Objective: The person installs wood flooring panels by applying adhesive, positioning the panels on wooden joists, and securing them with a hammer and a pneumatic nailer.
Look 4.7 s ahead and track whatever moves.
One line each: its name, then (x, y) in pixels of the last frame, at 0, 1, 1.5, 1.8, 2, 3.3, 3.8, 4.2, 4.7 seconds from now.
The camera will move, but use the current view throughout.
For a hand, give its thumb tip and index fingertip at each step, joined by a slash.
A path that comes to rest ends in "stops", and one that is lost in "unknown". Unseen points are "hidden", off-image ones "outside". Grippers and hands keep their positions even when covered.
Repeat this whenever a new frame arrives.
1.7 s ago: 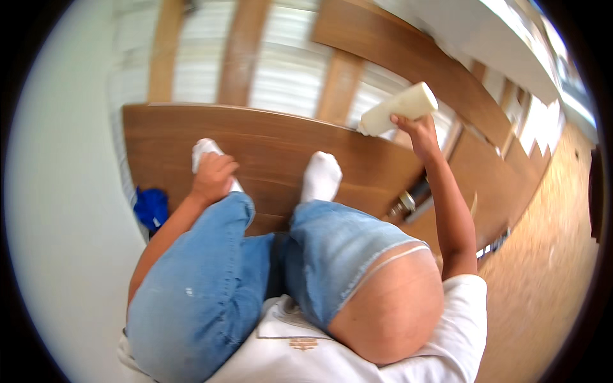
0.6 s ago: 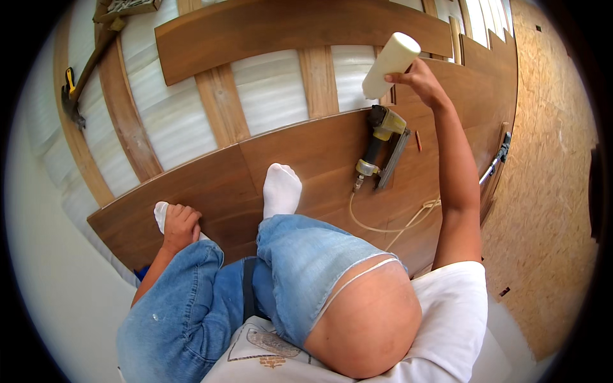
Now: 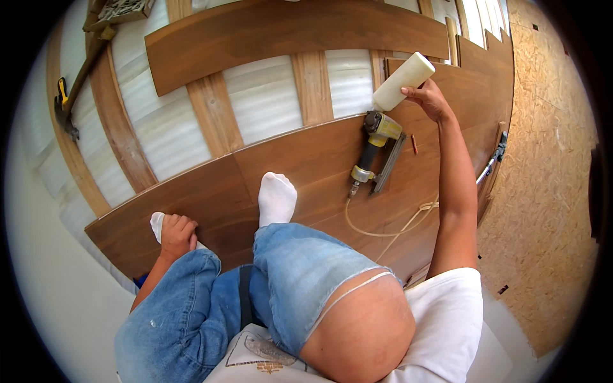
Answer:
white glue bottle: (403, 81) (390, 95) (407, 94) (442, 107) (444, 116) (445, 140) stops
long brown flooring plank: (299, 28) (299, 28) (299, 28) (299, 28) (299, 28) (259, 65) (227, 97) (225, 107) (226, 99)
left hand: (193, 233)/(195, 226) (192, 234)/(194, 227) (189, 226)/(192, 221) (147, 159)/(149, 152) (142, 117)/(144, 108) (123, 146)/(127, 146) (68, 181)/(75, 175) (67, 189)/(72, 183) (69, 180)/(77, 177)
right hand: (403, 88)/(401, 74) (387, 98)/(390, 81) (389, 91)/(403, 79) (445, 104)/(439, 102) (443, 119)/(432, 110) (389, 58)/(383, 51) (280, 107)/(277, 99) (283, 117)/(277, 112) (363, 73)/(356, 79)

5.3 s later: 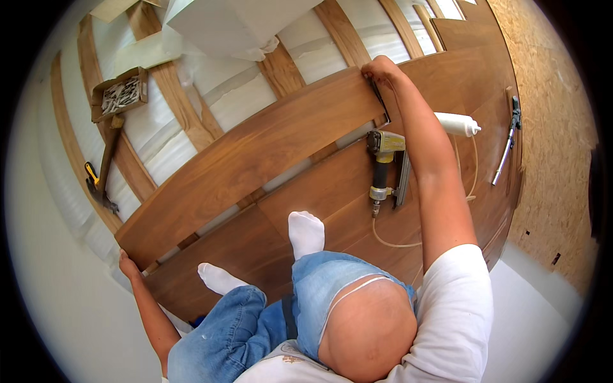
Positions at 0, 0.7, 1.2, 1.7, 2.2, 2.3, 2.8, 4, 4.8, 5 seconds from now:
long brown flooring plank: (249, 155) (252, 153) (249, 156) (250, 162) (242, 172) (246, 169) (232, 173) (222, 183) (238, 170) (236, 172)
claw hammer with wooden handle: (107, 163) (107, 163) (107, 163) (107, 163) (107, 163) (107, 163) (107, 163) (111, 155) (254, 58) (265, 67)
left hand: (120, 248)/(127, 245) (120, 247)/(128, 244) (122, 247)/(128, 243) (127, 246)/(132, 241) (129, 253)/(132, 249) (134, 245)/(135, 243) (137, 240)/(142, 248) (158, 252)/(145, 247) (158, 255)/(142, 251) (157, 255)/(142, 252)
right hand: (363, 70)/(369, 75) (366, 69)/(371, 74) (318, 75)/(315, 70) (291, 102)/(296, 100) (293, 101)/(296, 100) (304, 101)/(306, 98) (308, 97)/(306, 92) (112, 155)/(109, 154) (265, 66)/(261, 59) (258, 73)/(251, 71)

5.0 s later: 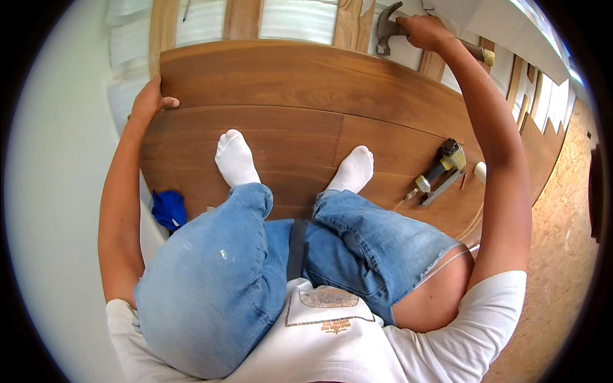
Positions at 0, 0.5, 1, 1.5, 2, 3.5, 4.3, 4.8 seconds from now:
claw hammer with wooden handle: (426, 35) (423, 43) (419, 32) (426, 44) (256, 62) (131, 117) (129, 118) (127, 121)
left hand: (175, 102)/(160, 89) (176, 101)/(162, 86) (176, 103)/(163, 85) (175, 71)/(163, 77) (282, 55)/(271, 31) (138, 110)/(131, 98) stops
right hand: (412, 33)/(405, 26) (415, 38)/(408, 30) (417, 38)/(410, 31) (408, 33)/(405, 29) (275, 40)/(264, 40) (419, 93)/(419, 80) (473, 122)/(473, 110) (470, 134)/(466, 124)

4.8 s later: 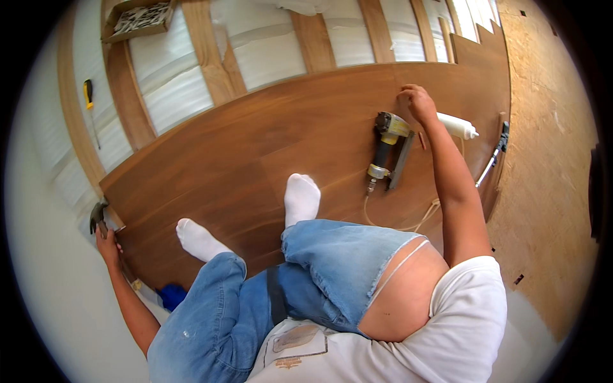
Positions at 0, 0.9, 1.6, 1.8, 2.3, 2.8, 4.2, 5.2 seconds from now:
claw hammer with wooden handle: (107, 239) (87, 154) (87, 161) (93, 149) stops
yellow-green pneumatic nailer: (389, 146) (389, 146) (383, 145) (392, 150) (379, 129) (89, 203) (92, 205) (70, 184)
left hand: (109, 227)/(103, 221) (95, 140)/(88, 137) (99, 158)/(89, 149) (153, 192)/(137, 173) (174, 221)/(154, 208) (139, 236)/(124, 231) (75, 223)/(73, 211) (80, 203)/(86, 188)
right hand: (409, 94)/(401, 87) (408, 108)/(408, 108) (404, 141)/(405, 148) (385, 143)/(391, 147) (377, 117)/(379, 125) (106, 168)/(120, 148) (89, 226)/(92, 217) (67, 170)/(76, 165)

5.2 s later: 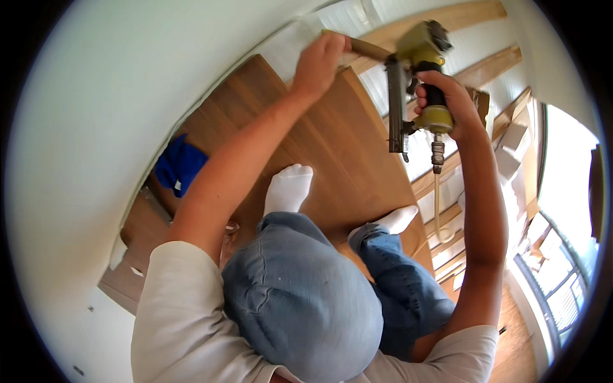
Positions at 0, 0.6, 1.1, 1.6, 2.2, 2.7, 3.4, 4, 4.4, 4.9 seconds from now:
yellow-green pneumatic nailer: (420, 88) (429, 150) (446, 151) (462, 144) (471, 191) (477, 214) (467, 237) (470, 264) (465, 263) (456, 284)
left hand: (341, 41)/(348, 49) (397, 159)/(393, 158) (393, 158)/(386, 169) (385, 166)/(381, 172) (311, 224)/(309, 219) (307, 210)/(308, 209) (292, 184)/(302, 183) (296, 176)/(304, 176) (286, 174)/(293, 171) (286, 181)/(291, 176)
right hand: (421, 76)/(417, 84) (424, 142)/(417, 145) (419, 139)/(413, 144) (414, 146)/(405, 148) (434, 198)/(427, 199) (433, 203)/(427, 204) (435, 216)/(429, 216) (441, 243)/(435, 241) (440, 242)/(433, 241) (445, 279)/(440, 281)

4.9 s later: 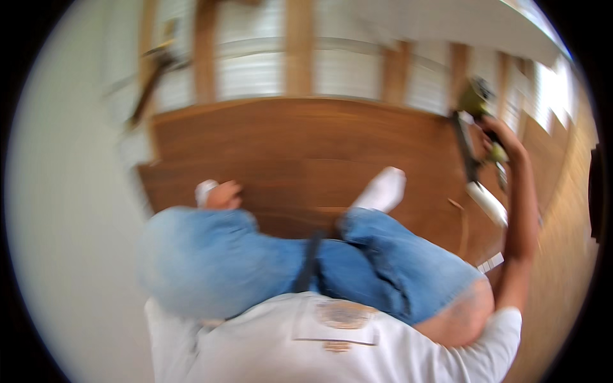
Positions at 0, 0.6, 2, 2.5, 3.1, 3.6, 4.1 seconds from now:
yellow-green pneumatic nailer: (479, 129) (475, 136) (426, 216) (421, 227) stops
blue cloth: (153, 263) (153, 263) (153, 263) (153, 263) (145, 231) (166, 191) (377, 173)
left hand: (236, 201)/(236, 193) (207, 216)/(210, 211) (199, 200)/(201, 200) (173, 232)/(168, 231) (153, 225)/(145, 235) (168, 179)/(167, 171) (323, 148)/(327, 143)
right hand: (482, 120)/(479, 128) (464, 126)/(455, 129) (391, 228)/(416, 216) (406, 209)/(423, 197) (429, 212)/(444, 201) (363, 199)/(373, 181) (353, 188)/(364, 164)

